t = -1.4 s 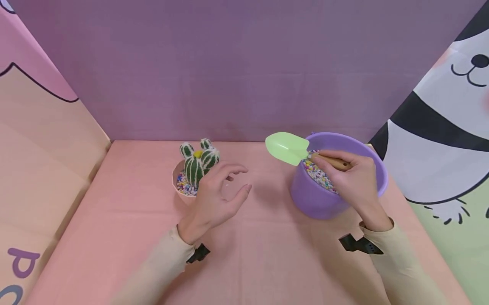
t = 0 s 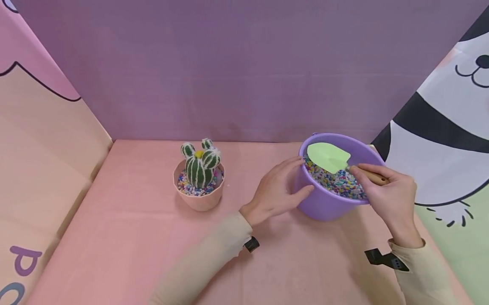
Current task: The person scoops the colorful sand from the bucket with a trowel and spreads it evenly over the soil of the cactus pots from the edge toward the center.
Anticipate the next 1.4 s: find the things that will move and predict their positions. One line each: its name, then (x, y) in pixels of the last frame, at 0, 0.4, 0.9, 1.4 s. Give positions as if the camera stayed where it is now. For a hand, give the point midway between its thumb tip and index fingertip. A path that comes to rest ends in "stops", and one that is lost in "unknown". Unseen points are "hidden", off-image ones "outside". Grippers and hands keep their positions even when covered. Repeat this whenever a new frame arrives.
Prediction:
right hand: (360, 168) (354, 174) stops

